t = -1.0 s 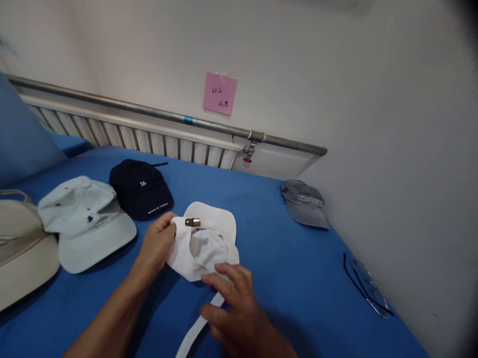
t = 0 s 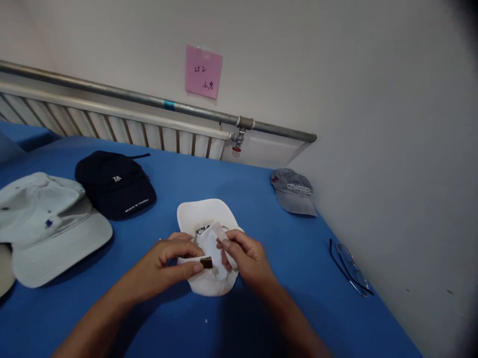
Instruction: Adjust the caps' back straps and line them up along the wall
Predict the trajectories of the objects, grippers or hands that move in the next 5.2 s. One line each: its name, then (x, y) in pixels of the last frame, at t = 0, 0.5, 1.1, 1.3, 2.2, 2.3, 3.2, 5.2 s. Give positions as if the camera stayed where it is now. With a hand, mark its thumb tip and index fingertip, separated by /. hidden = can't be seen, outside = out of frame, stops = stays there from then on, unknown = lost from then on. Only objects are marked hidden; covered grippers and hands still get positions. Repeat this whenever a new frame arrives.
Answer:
white baseball cap: (211, 245) (207, 248) stops
left hand: (201, 264)/(206, 266) (195, 262)/(194, 266) (192, 267)/(192, 269) (189, 268)/(189, 271) (194, 271)/(193, 281) (194, 270)/(193, 280) (199, 266)/(192, 276) outside
right hand: (223, 239)/(221, 246) (218, 249)/(214, 258) (214, 261)/(211, 270) (213, 262)/(211, 270) (206, 274)/(202, 283) (205, 274)/(202, 283) (205, 277)/(203, 281) outside

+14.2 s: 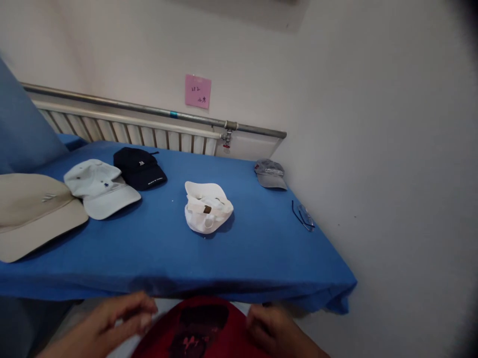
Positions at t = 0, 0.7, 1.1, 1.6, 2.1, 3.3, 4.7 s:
white baseball cap: (208, 207) (209, 206) (213, 184) (216, 177) (215, 184) stops
left hand: (152, 311)/(151, 315) (202, 214)/(200, 212) (209, 188)/(205, 189) (214, 188)/(215, 194) (209, 197)/(209, 201) (215, 197)/(215, 193) (210, 194)/(203, 198)
right hand: (251, 337)/(254, 353) (227, 224)/(222, 217) (227, 191)/(225, 189) (226, 189)/(221, 182) (216, 198)/(213, 195) (214, 195)/(215, 196) (211, 200)/(214, 204)

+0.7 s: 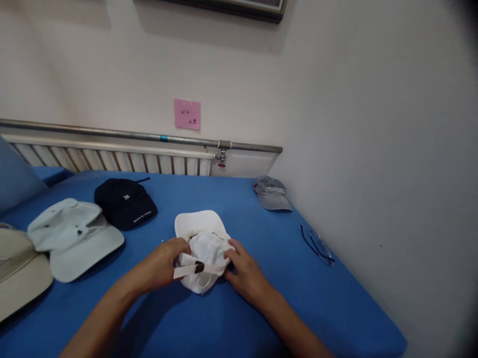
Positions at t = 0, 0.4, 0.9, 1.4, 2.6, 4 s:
white baseball cap: (203, 250) (207, 217) (210, 211) (210, 217) (212, 222) (212, 222)
left hand: (194, 268)/(192, 261) (202, 224)/(198, 226) (208, 226)/(210, 231) (204, 235)/(203, 239) (210, 238)/(210, 230) (204, 235)/(195, 240)
right hand: (227, 269)/(221, 261) (225, 223)/(221, 222) (222, 226)/(216, 219) (211, 236)/(207, 233) (209, 235)/(210, 235) (205, 241)/(209, 245)

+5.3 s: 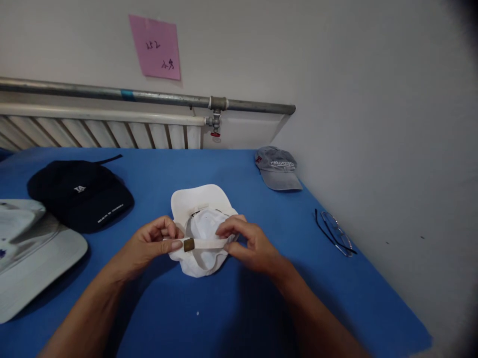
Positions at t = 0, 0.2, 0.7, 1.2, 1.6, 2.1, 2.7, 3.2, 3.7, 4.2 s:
left hand: (181, 241)/(170, 240) (183, 239)/(172, 239) (195, 257)/(192, 254) (192, 255)/(183, 261) (193, 255)/(183, 261) (194, 258)/(181, 264) (191, 253)/(187, 255) (198, 257)/(196, 261) (192, 251)/(192, 256) (183, 243)/(186, 250)
right hand: (229, 244)/(217, 239) (228, 237)/(222, 234) (198, 269)/(203, 264) (204, 255)/(207, 265) (195, 266)/(202, 266) (196, 262)/(205, 267) (198, 255)/(208, 263) (201, 250)/(207, 263) (204, 258)/(203, 252) (221, 241)/(223, 240)

